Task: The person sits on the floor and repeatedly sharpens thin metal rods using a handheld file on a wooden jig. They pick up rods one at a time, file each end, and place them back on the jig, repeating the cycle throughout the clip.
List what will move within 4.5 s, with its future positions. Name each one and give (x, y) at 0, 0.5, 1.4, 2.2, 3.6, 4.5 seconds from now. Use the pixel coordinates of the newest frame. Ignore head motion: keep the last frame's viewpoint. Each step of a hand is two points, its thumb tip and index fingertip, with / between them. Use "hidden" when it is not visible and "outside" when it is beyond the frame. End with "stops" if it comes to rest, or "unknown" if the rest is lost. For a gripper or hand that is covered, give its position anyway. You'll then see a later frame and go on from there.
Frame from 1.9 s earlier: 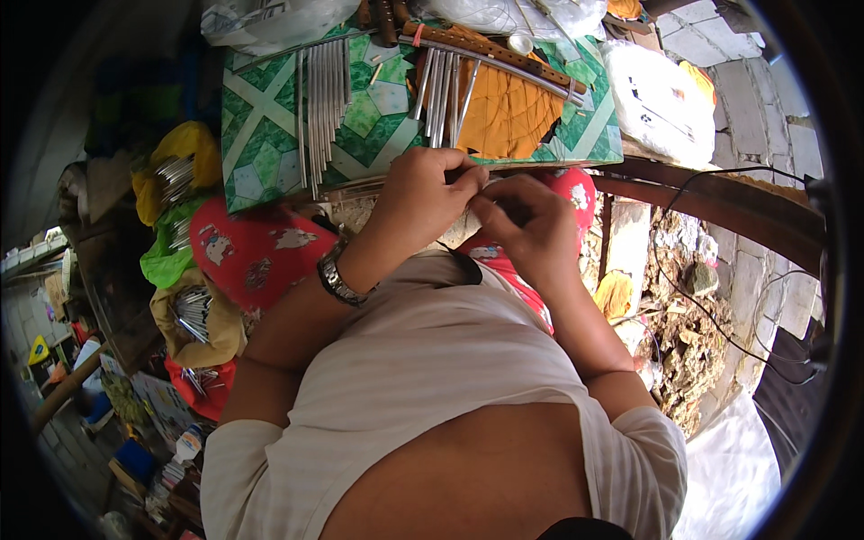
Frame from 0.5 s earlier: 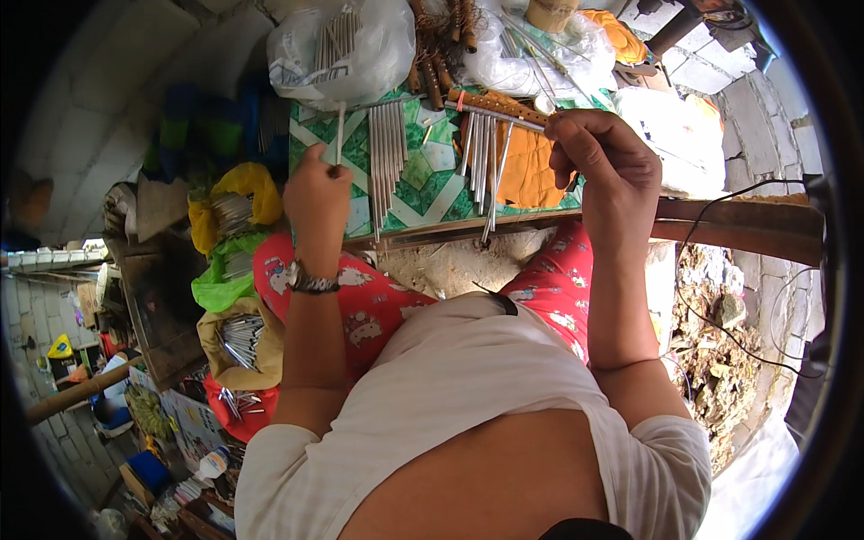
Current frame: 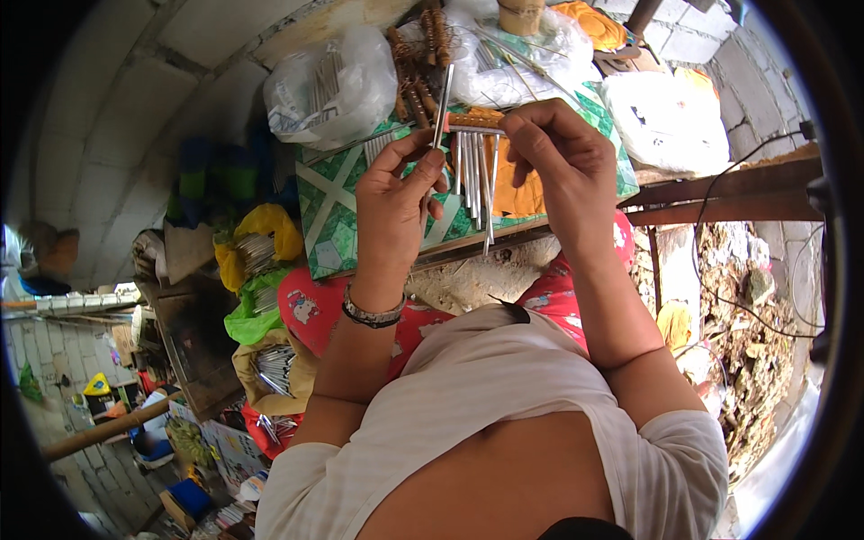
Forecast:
thin silver metal tube: (440, 124) (489, 142) stops
left hand: (434, 155)/(432, 136) (478, 159)/(482, 141) (483, 159)/(486, 141) (481, 163)/(482, 142) (479, 159)/(480, 141) (478, 150)/(486, 137)
right hand: (510, 121)/(501, 124) (530, 124)/(520, 125) (534, 124)/(518, 126) (533, 121)/(519, 131) (528, 120)/(517, 133) (530, 114)/(518, 122)

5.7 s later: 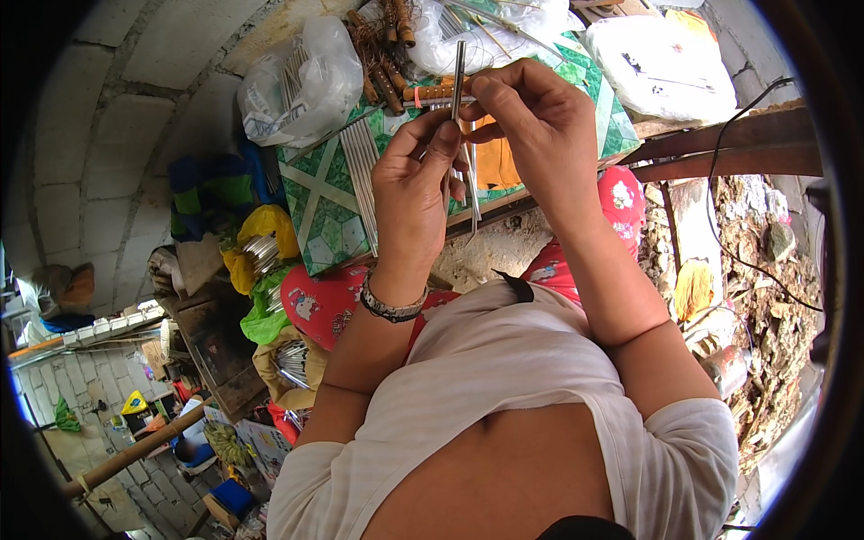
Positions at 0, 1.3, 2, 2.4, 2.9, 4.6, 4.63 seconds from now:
thin silver metal tube: (455, 115) (462, 148) (491, 119) (487, 117) (487, 117) hidden hidden
left hand: (447, 126)/(453, 113) (451, 170)/(448, 156) (492, 159)/(489, 146) (498, 157)/(491, 149) (501, 155)/(492, 146) (499, 135)/(488, 96) (499, 135)/(488, 96)
right hand: (482, 82)/(474, 95) (487, 93)/(487, 100) (535, 111)/(541, 111) (498, 79)/(497, 73) (520, 96)/(520, 89) (490, 56)/(496, 52) (490, 52)/(495, 49)

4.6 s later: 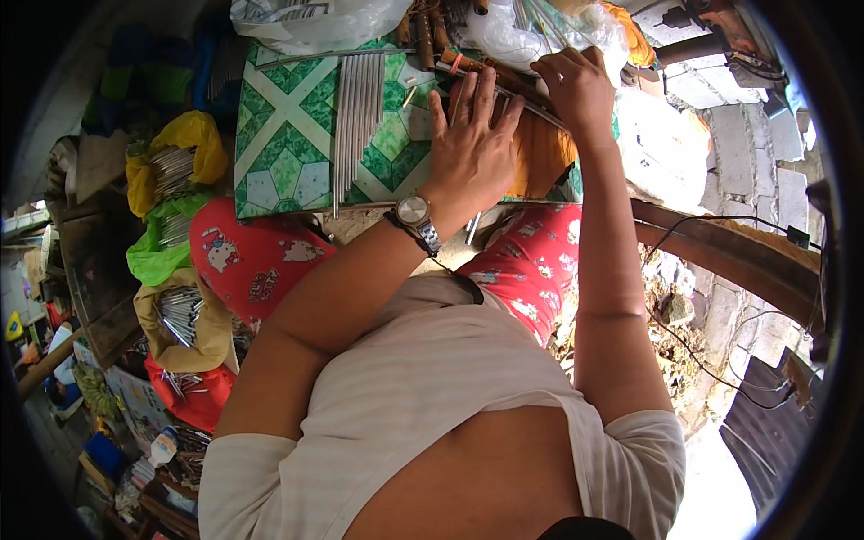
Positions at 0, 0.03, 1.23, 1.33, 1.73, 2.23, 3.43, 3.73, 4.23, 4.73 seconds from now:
long thin wooden stick: hidden hidden hidden hidden hidden (583, 213) (622, 116) (645, 100) (639, 100) (638, 97)
right hand: (534, 63)/(540, 63) (536, 60)/(541, 60) (577, 37)/(584, 36) (590, 25)/(594, 20) (603, 47)/(607, 47) (535, 120)/(537, 112) (532, 90)/(535, 89) (543, 83)/(544, 81) stops

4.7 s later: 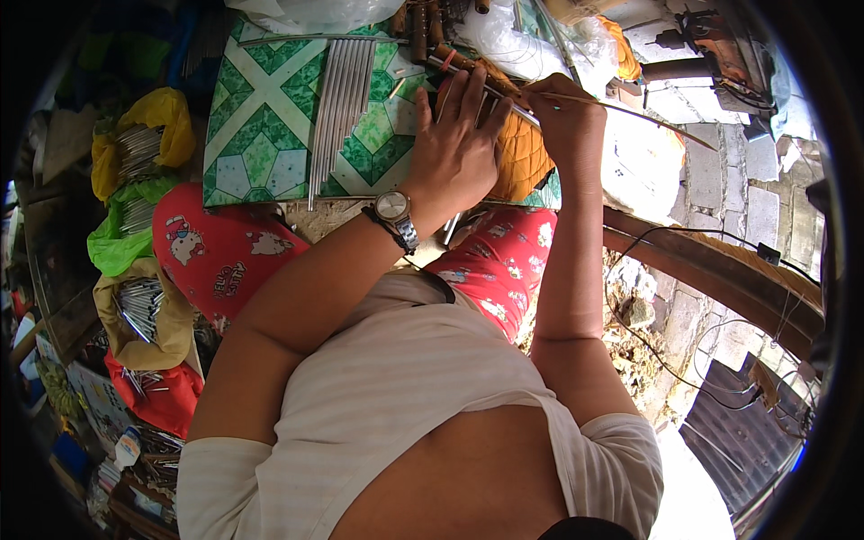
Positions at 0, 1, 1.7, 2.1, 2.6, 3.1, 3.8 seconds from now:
right hand: (530, 94)/(529, 89) (575, 47)/(574, 46) (520, 16)/(512, 9) (413, 81)/(407, 76) (503, 64)/(503, 41) (553, 97)/(554, 90) (547, 91)/(550, 85)

